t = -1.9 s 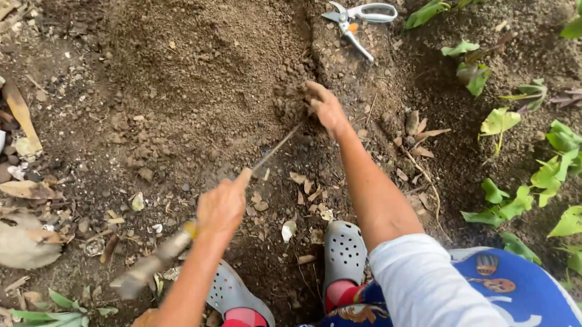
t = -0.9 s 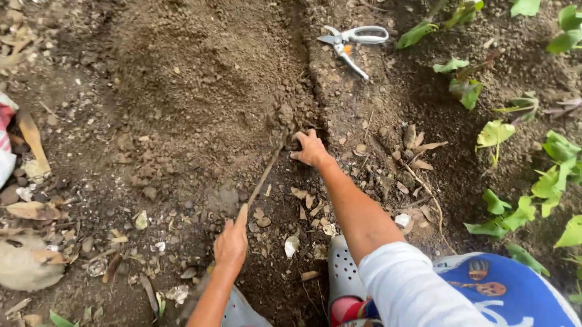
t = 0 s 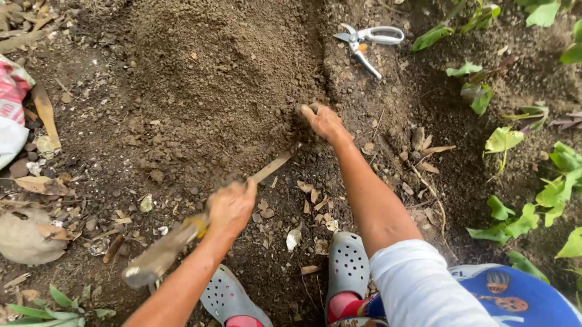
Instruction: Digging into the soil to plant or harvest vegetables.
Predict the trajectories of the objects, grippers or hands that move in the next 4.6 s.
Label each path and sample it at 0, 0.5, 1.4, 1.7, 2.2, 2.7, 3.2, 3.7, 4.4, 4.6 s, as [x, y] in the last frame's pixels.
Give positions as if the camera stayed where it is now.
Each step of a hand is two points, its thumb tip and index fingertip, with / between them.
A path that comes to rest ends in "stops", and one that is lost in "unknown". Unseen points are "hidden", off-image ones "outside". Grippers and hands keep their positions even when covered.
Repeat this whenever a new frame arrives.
long digging blade with wooden handle: [230, 200] [199, 193] [252, 214] [222, 182] [269, 169] [231, 210] [272, 167] [224, 183] [288, 207] [264, 200]
left hand: [242, 196]/[247, 179] [217, 181]/[227, 175] [261, 198]/[265, 196] [234, 174]/[240, 172] [279, 163]/[274, 155] [244, 196]/[245, 198] [288, 175]/[283, 173] [244, 177]/[242, 177] [291, 198]/[289, 182] [275, 193]/[275, 189]
right hand: [301, 107]/[314, 103] [308, 101]/[311, 104] [303, 116]/[300, 95] [327, 113]/[328, 120] [324, 122]/[320, 119] [325, 116]/[322, 111] [325, 115]/[322, 112] [326, 111]/[323, 109] [316, 131]/[315, 137] [313, 140]/[307, 147]

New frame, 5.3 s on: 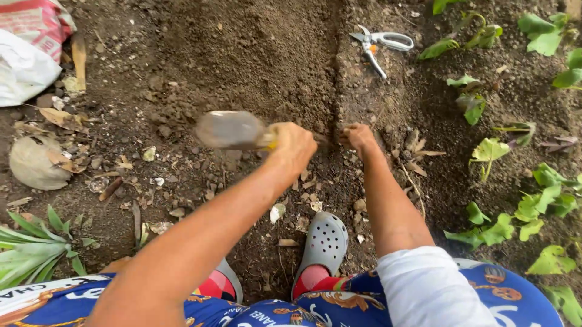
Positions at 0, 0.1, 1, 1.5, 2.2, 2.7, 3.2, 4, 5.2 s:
long digging blade with wooden handle: [284, 138] [291, 147] [295, 137] [272, 186] [283, 151] [268, 205] [231, 150] [233, 181] [279, 73]
left hand: [287, 151]/[283, 142] [295, 151]/[288, 148] [297, 148]/[292, 140] [279, 182]/[284, 167] [286, 151]/[290, 134] [269, 201]/[285, 178] [247, 148]/[257, 139] [252, 173]/[255, 177] [284, 95]/[277, 85]
right hand: [344, 125]/[339, 123] [339, 132]/[334, 128] [347, 129]/[345, 119] [327, 132]/[339, 116] [330, 114]/[341, 118] [324, 137]/[336, 120] [331, 112]/[335, 115] [322, 130]/[328, 123] [325, 144]/[327, 139]

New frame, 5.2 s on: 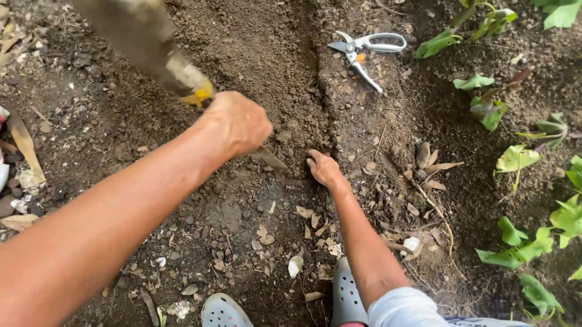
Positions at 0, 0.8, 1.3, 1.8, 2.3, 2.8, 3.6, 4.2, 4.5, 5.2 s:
long digging blade with wooden handle: [232, 123] [183, 201] [177, 218] [259, 113] [202, 175] [221, 184] [222, 249] [195, 207] [245, 163] [207, 247]
left hand: [244, 147]/[233, 137] [203, 200]/[218, 192] [206, 206]/[212, 207] [272, 134]/[260, 130] [223, 173]/[229, 176] [244, 189]/[236, 194] [237, 247]/[242, 227] [220, 200]/[222, 206] [255, 176]/[242, 175] [219, 241]/[235, 225]
right hand: [308, 160]/[309, 152] [305, 161]/[315, 152] [311, 151]/[317, 146] [319, 158]/[326, 147] [321, 155]/[325, 150] [321, 152]/[324, 148] [314, 156]/[323, 153] [319, 153]/[320, 146] [321, 149]/[319, 143] [314, 157]/[323, 150]

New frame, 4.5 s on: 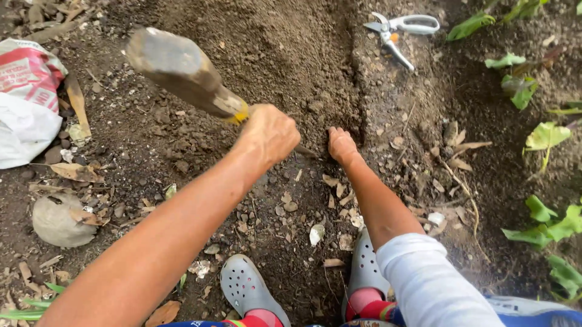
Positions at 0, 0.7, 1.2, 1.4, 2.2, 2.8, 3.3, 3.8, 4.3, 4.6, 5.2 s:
long digging blade with wooden handle: [266, 129] [222, 211] [285, 155] [254, 195] [247, 173] [260, 210] [278, 176] [267, 166] [300, 203] [291, 201] [294, 183]
left hand: [273, 142]/[261, 140] [233, 205]/[248, 194] [286, 162]/[280, 160] [267, 191]/[271, 176] [265, 171]/[264, 176] [271, 204]/[278, 192] [294, 174]/[306, 167] [291, 170]/[290, 175] [313, 194]/[320, 176] [303, 191]/[308, 183] [318, 178]/[318, 180]
right hand: [333, 139]/[332, 133] [326, 145]/[335, 139] [331, 140]/[337, 133] [333, 139]/[337, 133] [336, 133]/[339, 128] [345, 129]/[346, 128] [350, 131]/[346, 128] [347, 131]/[355, 131] [352, 135]/[361, 130] [346, 146]/[353, 143] [354, 126]/[356, 121]

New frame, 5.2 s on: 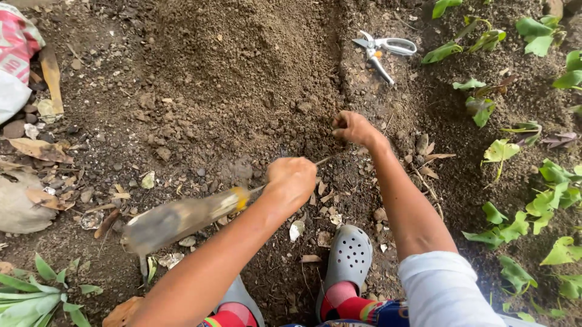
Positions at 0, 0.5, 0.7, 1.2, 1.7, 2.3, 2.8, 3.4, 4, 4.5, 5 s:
long digging blade with wooden handle: [280, 180] [267, 189] [267, 192] [271, 212] [261, 219] [266, 203] [283, 181] [266, 198] [277, 185] [254, 190] [301, 167]
left hand: [303, 176]/[303, 178] [291, 174]/[284, 176] [294, 178]/[289, 180] [288, 197]/[288, 180] [281, 201]/[281, 192] [289, 180]/[291, 170] [295, 186]/[289, 183] [284, 186]/[287, 176] [296, 185]/[295, 165] [275, 181]/[276, 179] [312, 169]/[306, 167]
right hand: [334, 132]/[335, 129] [329, 127]/[318, 123] [321, 114]/[308, 103] [321, 150]/[313, 143] [322, 141]/[314, 138] [328, 140]/[318, 135] [323, 145]/[316, 140] [321, 146]/[319, 140] [313, 140]/[323, 129] [322, 149]/[319, 136] [321, 129]/[324, 123]

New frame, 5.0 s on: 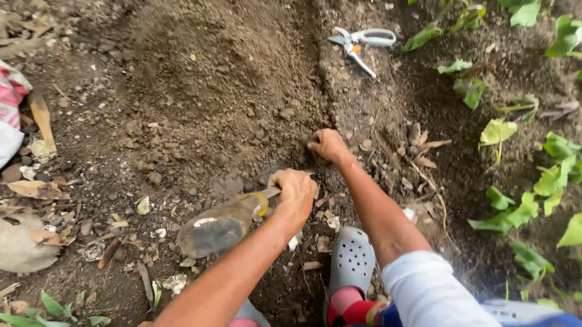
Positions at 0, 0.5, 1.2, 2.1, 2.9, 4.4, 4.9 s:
long digging blade with wooden handle: [285, 188] [265, 213] [313, 152] [288, 161] [254, 188] [237, 185] [225, 201]
left hand: [296, 190]/[290, 188] [280, 205]/[285, 189] [314, 166]/[312, 155] [296, 173]/[292, 170] [270, 182]/[267, 185] [251, 181]/[253, 165] [244, 189]/[247, 186]
right hand: [308, 144]/[311, 138] [313, 147]/[324, 141] [320, 138]/[326, 134] [319, 145]/[315, 137] [319, 155]/[316, 137] [318, 161]/[311, 150] [301, 149]/[318, 134]

